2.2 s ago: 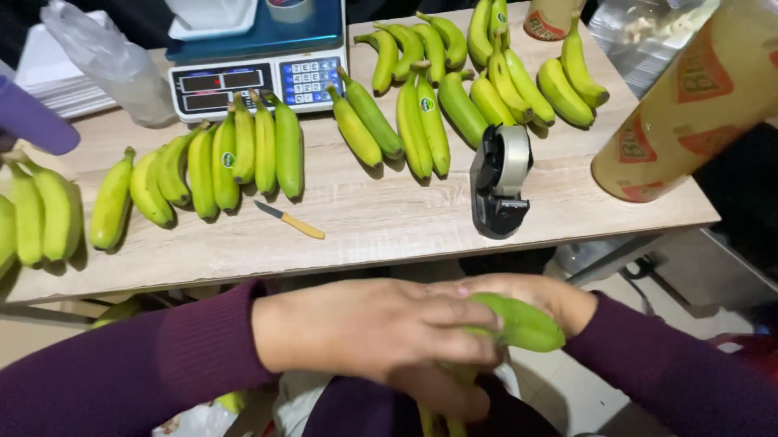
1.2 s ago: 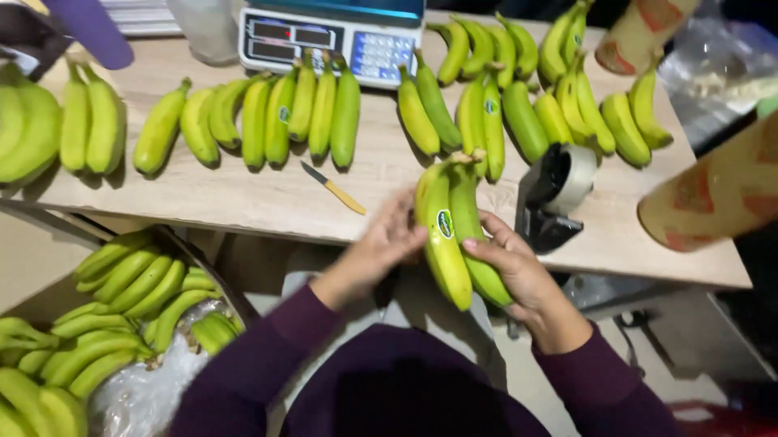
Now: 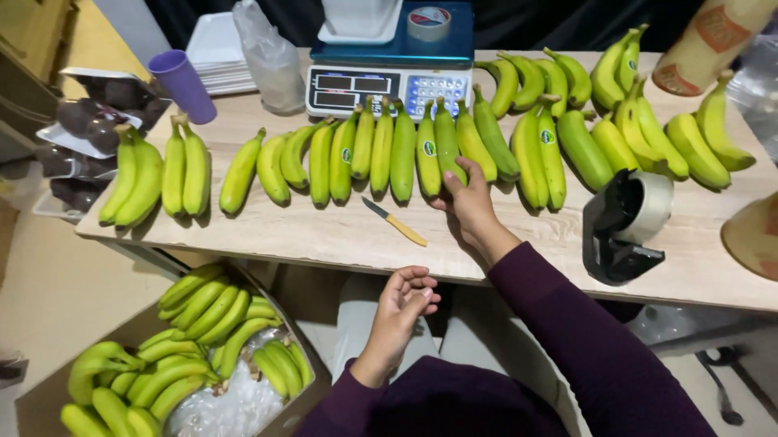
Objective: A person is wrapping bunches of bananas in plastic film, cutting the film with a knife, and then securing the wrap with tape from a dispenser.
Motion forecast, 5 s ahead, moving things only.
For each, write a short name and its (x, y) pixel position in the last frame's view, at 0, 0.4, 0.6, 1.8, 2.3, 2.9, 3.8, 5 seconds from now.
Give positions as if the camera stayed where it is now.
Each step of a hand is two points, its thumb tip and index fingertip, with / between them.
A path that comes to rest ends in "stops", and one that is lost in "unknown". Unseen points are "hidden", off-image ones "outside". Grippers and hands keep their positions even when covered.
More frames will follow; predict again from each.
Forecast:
joined banana pair with sticker: (539, 155) (539, 155) (532, 147) (585, 303) (638, 302) (652, 303) (640, 289) (642, 317)
left hand: (428, 290)/(426, 274) (439, 293)/(436, 275) (457, 302)/(454, 283) (533, 324)/(518, 259) (599, 319)/(575, 257) (649, 314)/(609, 252) (660, 293)/(600, 247) (615, 322)/(579, 266)
right hand: (448, 173)/(456, 159) (525, 205)/(546, 165) (511, 195)/(545, 157) (671, 299)/(681, 256) (656, 252)/(642, 242) (646, 242)/(646, 242) (702, 301)/(698, 307) outside

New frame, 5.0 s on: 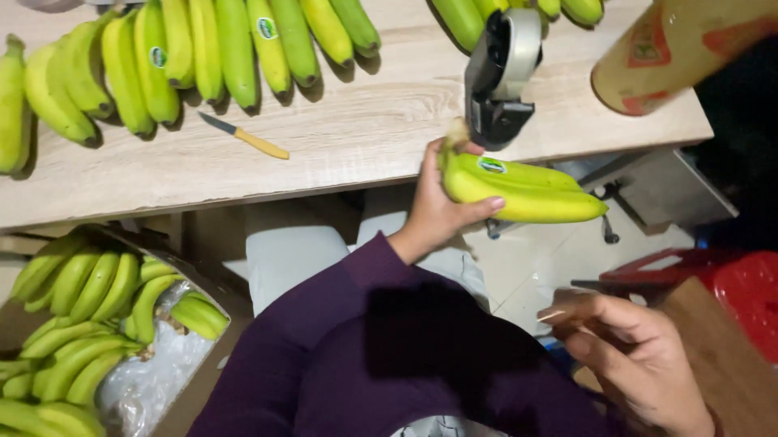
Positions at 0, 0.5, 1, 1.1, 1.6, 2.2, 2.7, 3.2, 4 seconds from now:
joined banana pair with sticker: (520, 189) (518, 191) (533, 182) (540, 178) (543, 187) (532, 190) (530, 199) (534, 239) (500, 242)
left hand: (497, 201)/(461, 147) (489, 204)/(456, 154) (500, 196)/(463, 148) (504, 188)/(467, 139) (507, 197)/(459, 143) (496, 205)/(452, 154) (490, 204)/(450, 158) (495, 254)/(458, 185) (471, 256)/(436, 201)
right hand: (566, 336)/(549, 323) (548, 356)/(529, 334) (543, 348)/(520, 329) (531, 328)/(515, 316) (498, 205)/(502, 215) (497, 175)/(503, 170) (518, 150)/(527, 135) (501, 133)/(513, 115) (504, 121)/(508, 136)

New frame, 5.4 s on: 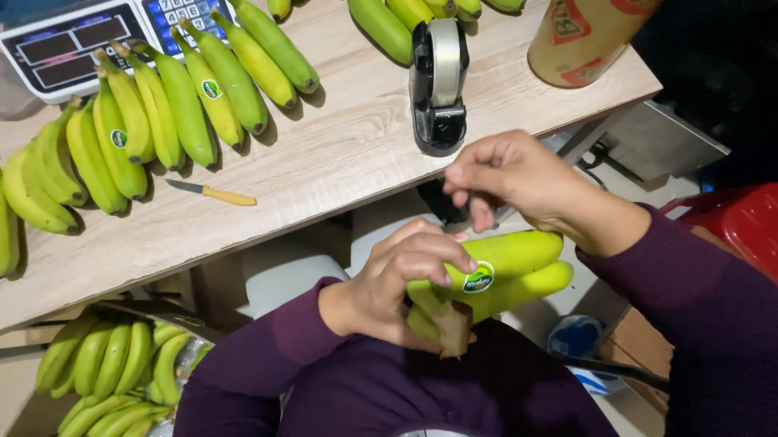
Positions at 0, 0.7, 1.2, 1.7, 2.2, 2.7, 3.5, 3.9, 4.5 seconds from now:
joined banana pair with sticker: (492, 277) (459, 281) (402, 273) (277, 231) (335, 27) (322, 39) stops
thick green banana with sticker: (382, 27) (382, 27) (382, 27) (382, 27) (382, 27) (382, 27) (382, 27) (373, 16) outside
yellow banana with sticker: (411, 12) (411, 12) (411, 12) (411, 12) (411, 12) (411, 12) (411, 12) (411, 12) outside
left hand: (453, 351)/(444, 284) (437, 339)/(481, 248) (390, 313)/(381, 212) (225, 271)/(129, 194) (221, 279)/(196, 268) (247, 274)/(227, 262) (368, 100)/(357, 81) (393, 3)/outside outside
right hand: (446, 174)/(446, 190) (414, 227)/(402, 227) (420, 227)/(379, 236) (343, 216)/(317, 192) (340, 36)/(367, 11) (327, 66)/(366, 29) outside (436, 31)/outside (409, 14)/outside

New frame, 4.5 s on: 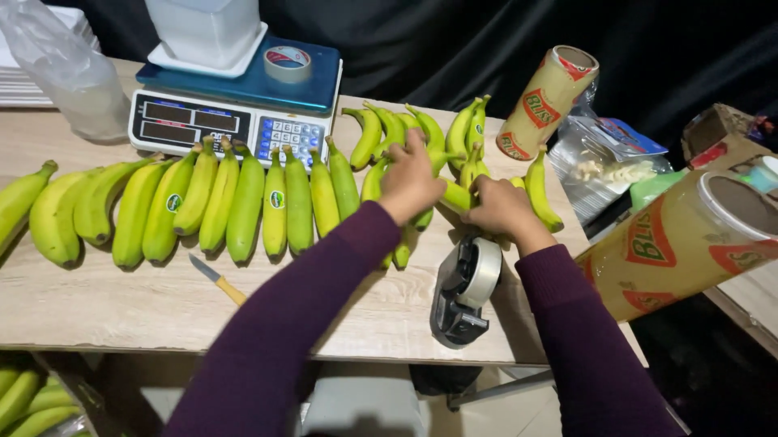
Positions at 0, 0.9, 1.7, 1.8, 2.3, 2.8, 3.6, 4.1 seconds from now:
thick green banana with sticker: (428, 188) (349, 301) (346, 338) (352, 360) (375, 418) (386, 413) (393, 426) (397, 414)
yellow banana with sticker: (456, 197) (363, 267) (373, 318) (373, 333) (386, 378) (401, 374) (410, 382) (408, 373)
left hand: (441, 188)/(422, 145) (294, 266)/(346, 247) (339, 350)/(342, 297) (338, 374)/(345, 295) outside/(355, 363) outside/(362, 357) outside/(372, 371) outside/(365, 355)
right hand: (459, 218)/(474, 194) (407, 351)/(390, 321) (334, 408)/(390, 308) (352, 423)/(396, 320) outside/(400, 361) outside/(416, 398) outside/(416, 415) (444, 432)/(426, 397)

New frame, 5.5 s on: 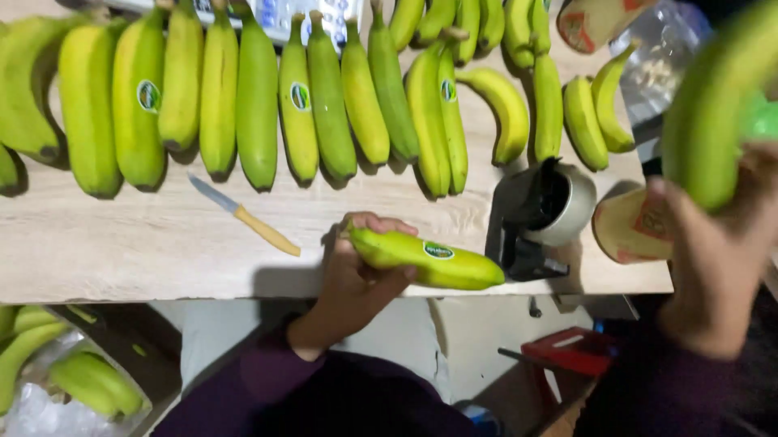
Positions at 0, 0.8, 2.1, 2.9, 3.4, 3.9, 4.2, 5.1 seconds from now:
thick green banana with sticker: (711, 109) (581, 95) (566, 128) stops
yellow banana with sticker: (425, 257) (426, 264) (433, 287) (464, 329) (456, 344) (415, 274) (450, 313) (456, 319)
yellow-green banana: (548, 107) (548, 107) (540, 90) (495, 249) (469, 297) (485, 335) (433, 342) (430, 352)
left hand: (413, 269)/(385, 235) (410, 274)/(384, 233) (416, 294)/(407, 255) (440, 337)/(418, 223) (436, 351)/(398, 221) (389, 266)/(391, 235) (366, 412)/(405, 268) (435, 385)/(407, 283)
right hand: (651, 185)/(735, 148) (574, 132)/(585, 108) (527, 88)/(558, 43) (471, 260)/(462, 201) (479, 353)/(440, 244) (498, 394)/(477, 322) (465, 390)/(456, 333) (518, 360)/(468, 344)

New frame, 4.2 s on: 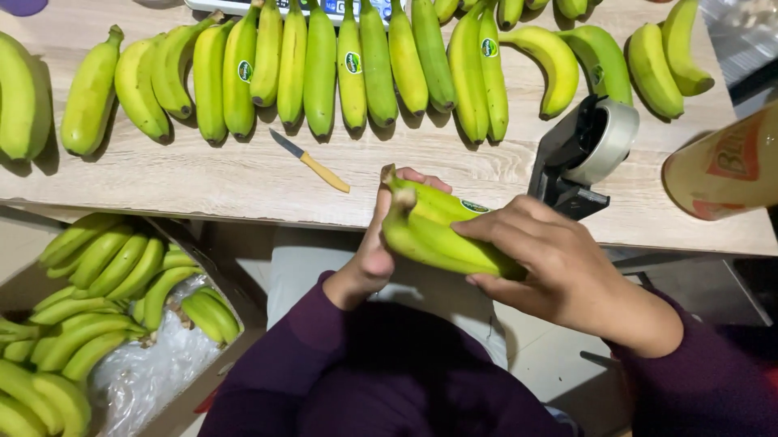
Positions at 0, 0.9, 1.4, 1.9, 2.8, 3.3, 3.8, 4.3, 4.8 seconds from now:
yellow banana with sticker: (450, 209) (458, 217) (481, 229) (529, 232) (586, 229) (601, 240) hidden hidden hidden
yellow-green banana: (444, 246) (439, 252) (455, 271) (516, 262) (566, 246) (570, 238) (551, 225) (559, 223) (564, 216)
left hand: (370, 268)/(419, 181) (434, 266)/(415, 186) (451, 321)/(432, 208) (504, 279)/(481, 202) (572, 263)/(558, 179) (583, 254)/(552, 171) (573, 251)/(550, 167) (582, 250)/(552, 178) (593, 235)/(553, 172)
right hand: (468, 283)/(457, 227) (517, 258)/(472, 245) (513, 255)/(484, 260) (636, 223)/(634, 200) (595, 172)/(600, 178) (630, 158)/(633, 175) (628, 237)/(608, 237) (678, 235)/(656, 238) (677, 255)/(650, 262)

